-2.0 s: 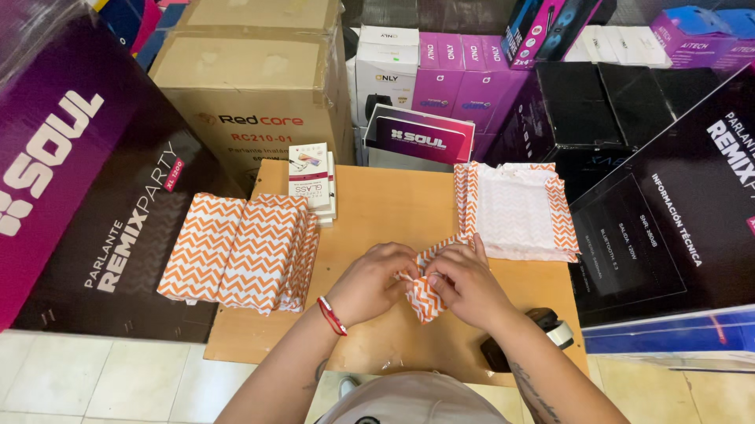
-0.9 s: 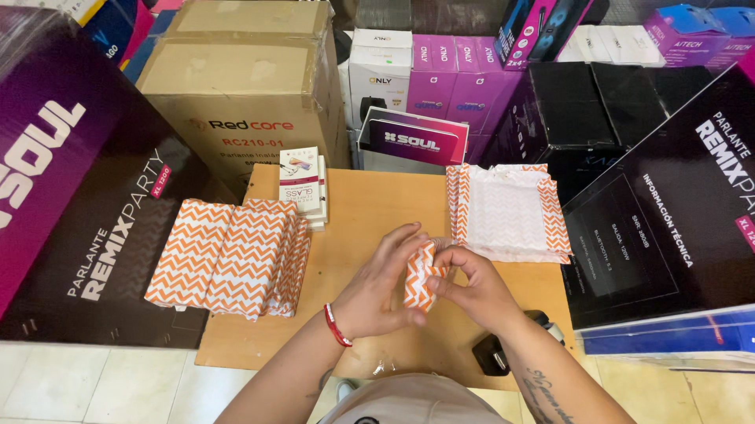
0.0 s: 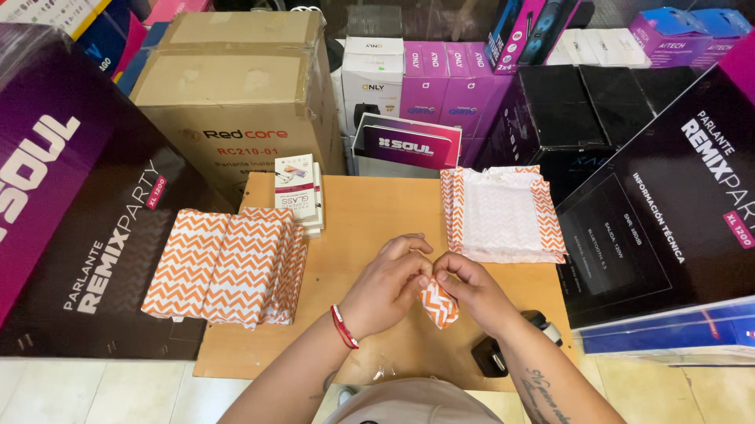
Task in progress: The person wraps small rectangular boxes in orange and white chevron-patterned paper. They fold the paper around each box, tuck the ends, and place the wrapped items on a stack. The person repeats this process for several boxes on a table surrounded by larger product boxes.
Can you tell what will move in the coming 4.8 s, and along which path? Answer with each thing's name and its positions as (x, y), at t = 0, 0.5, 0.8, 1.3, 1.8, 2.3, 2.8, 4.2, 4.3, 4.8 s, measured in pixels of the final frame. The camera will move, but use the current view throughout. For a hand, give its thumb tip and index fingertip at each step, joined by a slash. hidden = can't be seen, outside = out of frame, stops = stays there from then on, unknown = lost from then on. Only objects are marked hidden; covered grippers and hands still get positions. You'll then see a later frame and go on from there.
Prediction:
orange and white chevron wrapping paper: (438, 297) (436, 298) (435, 299) (431, 300) (421, 259) (387, 236) (382, 237) (351, 232) stops
left hand: (427, 279)/(425, 278) (433, 282)/(426, 277) (436, 284)/(427, 278) (426, 284)/(425, 270) (399, 254)/(424, 262) (352, 219)/(407, 222) (345, 224)/(393, 219) (351, 249)/(364, 220) (355, 249)/(364, 218) (360, 248)/(369, 219)
right hand: (437, 277)/(433, 281) (436, 275)/(434, 282) (439, 276)/(435, 281) (433, 280)/(429, 287) (420, 313)/(404, 318) (423, 279)/(423, 257) (425, 265)/(426, 254) (424, 258)/(425, 256) (422, 264)/(425, 257) (430, 264)/(431, 260)

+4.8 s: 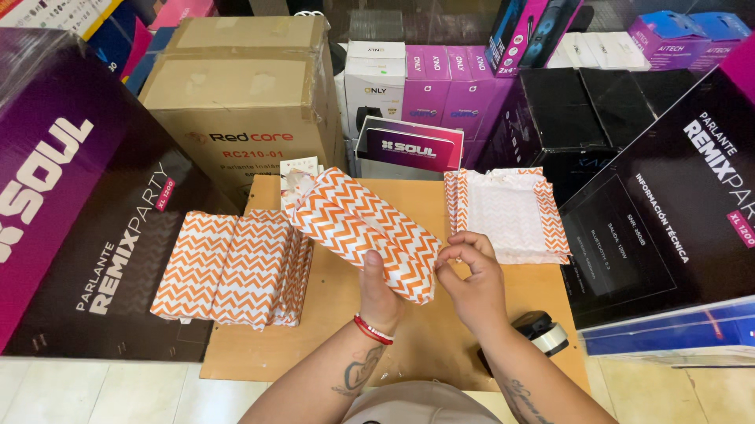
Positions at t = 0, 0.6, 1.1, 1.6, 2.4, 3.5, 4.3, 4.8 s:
orange and white chevron wrapping paper: (363, 233) (381, 232) (388, 236) (383, 228) (417, 258) (429, 277) (455, 266) (439, 283)
white tempered glass box: hidden hidden hidden hidden hidden (405, 271) (365, 242) (304, 167)
left hand: (370, 249)/(378, 220) (347, 223)/(379, 212) (349, 218)/(390, 216) (391, 224)/(400, 224) (433, 256)/(409, 233) (374, 261)/(369, 262) (367, 218)/(339, 201) (321, 166)/(307, 127)
right hand: (438, 265)/(440, 260) (428, 274)/(430, 273) (426, 286)/(429, 287) (436, 284)/(415, 267) (434, 271)/(441, 251) (453, 252)/(448, 258) (499, 254)/(488, 254) (480, 262)/(472, 258)

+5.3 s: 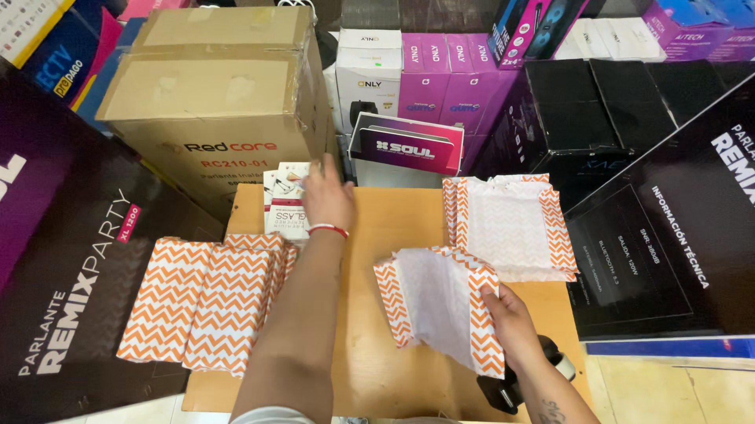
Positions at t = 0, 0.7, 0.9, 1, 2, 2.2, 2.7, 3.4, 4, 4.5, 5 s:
orange and white chevron wrapping paper: (441, 306) (443, 295) (466, 295) (469, 297) (486, 259) (472, 233) (527, 218) (515, 224) (508, 227) (506, 228) (506, 233)
left hand: (349, 184)/(326, 155) (381, 248)/(381, 238) (408, 261)/(406, 243) (410, 253)/(410, 250) (410, 255)/(416, 259) (407, 246)/(416, 253) (457, 232)/(454, 233) (486, 248)/(490, 218) (484, 217)/(464, 191) (474, 279)/(462, 246) (310, 308)/(282, 268)
right hand: (484, 288)/(473, 286) (493, 287)/(498, 275) (527, 273)/(526, 267) (543, 270)/(536, 273) (583, 249)/(566, 247) (540, 269)/(533, 275) (582, 258)/(579, 256) (511, 264)/(516, 234) (505, 269)/(512, 237) (497, 275)/(511, 236) (377, 308)/(372, 291)

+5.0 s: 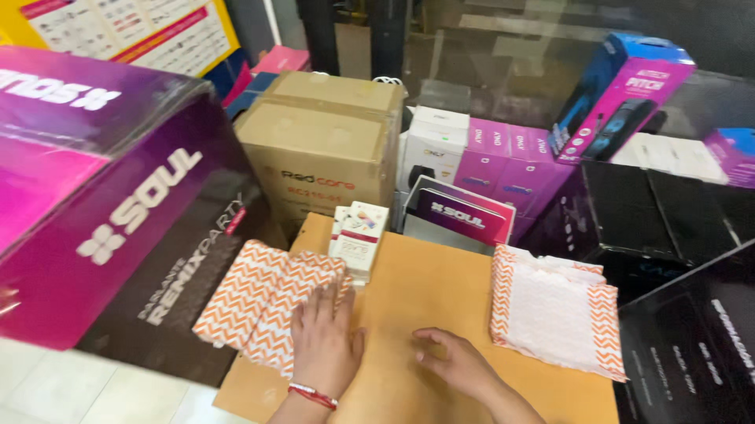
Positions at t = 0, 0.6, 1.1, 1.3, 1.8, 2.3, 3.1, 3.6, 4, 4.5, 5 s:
box wrapped in orange chevron paper: (295, 309) (302, 298) (313, 274) (361, 303) (418, 332) (445, 343) (432, 336) (435, 337) (439, 344) (432, 336) (442, 345)
left hand: (362, 335)/(350, 290) (319, 341)/(303, 279) (295, 299)/(291, 250) (332, 310)/(337, 269) (418, 347)/(425, 307) (443, 397)/(442, 308) (422, 356)/(435, 310) (433, 372)/(439, 310) (431, 368)/(446, 316) (423, 351)/(451, 316) (431, 369)/(448, 321)
right hand: (418, 356)/(415, 338) (363, 363)/(355, 352) (374, 350)/(368, 331) (389, 338)/(391, 297) (442, 357)/(446, 307) (475, 348)/(473, 340) (467, 342)/(464, 333) (470, 347)/(465, 331) (472, 356)/(475, 349) (474, 346)/(476, 344) (477, 353)/(479, 355)

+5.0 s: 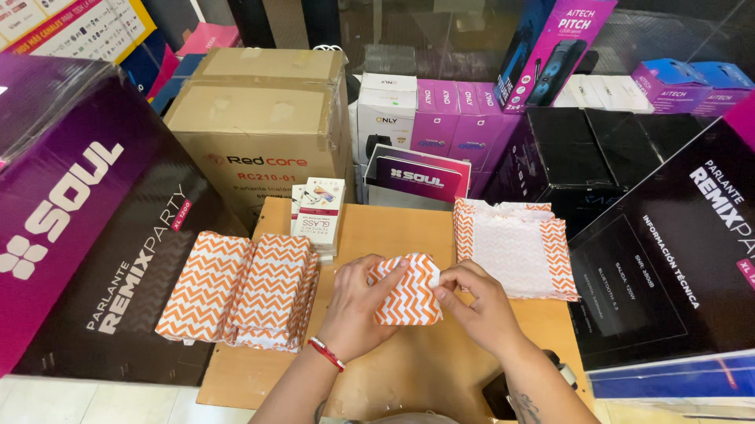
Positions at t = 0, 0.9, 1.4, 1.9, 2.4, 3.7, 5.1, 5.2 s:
box wrapped in orange chevron paper: (405, 290) (406, 289) (396, 279) (368, 284) (383, 295) (395, 301) (389, 290) (389, 291)
left hand: (400, 315)/(405, 266) (403, 318)/(405, 264) (398, 321)/(386, 252) (347, 270)/(374, 266) (368, 283)/(393, 283) (393, 297)/(409, 283) (393, 289)/(386, 264) (392, 290)/(386, 264)
right hand: (437, 289)/(439, 291) (442, 292)/(448, 301) (455, 285)/(458, 281) (460, 287)/(473, 294) (439, 293)/(432, 261) (423, 307)/(412, 280) (416, 315)/(421, 291) (420, 309)/(430, 305)

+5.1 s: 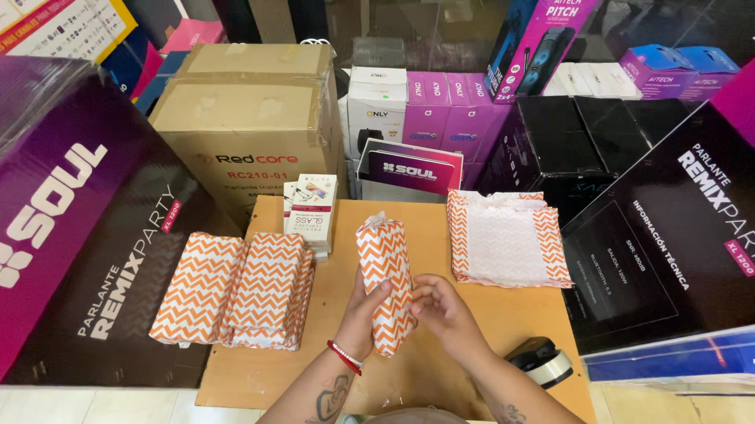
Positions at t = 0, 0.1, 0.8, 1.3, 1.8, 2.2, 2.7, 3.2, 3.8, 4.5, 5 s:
box wrapped in orange chevron paper: (386, 284) (385, 285) (385, 282) (386, 280) (382, 275) (409, 285) (414, 288) (401, 280) (386, 295) (379, 296) (406, 294)
left hand: (389, 283)/(382, 258) (389, 284)/(382, 258) (384, 277)/(387, 261) (375, 269)/(395, 266) (366, 263)/(388, 254) (390, 277)/(417, 269) (397, 283)/(415, 270) (410, 300)/(408, 270) (393, 312)/(390, 282) (395, 324)/(387, 287) (418, 304)/(410, 280)
right hand: (413, 308)/(417, 284) (418, 301)/(427, 296) (452, 288)/(438, 288) (461, 315)/(452, 277) (436, 321)/(432, 295) (466, 305)/(465, 297) (473, 310)/(475, 304) (463, 311)/(466, 309) (451, 323)/(455, 326) (455, 334)/(457, 337) (487, 315)/(466, 294)

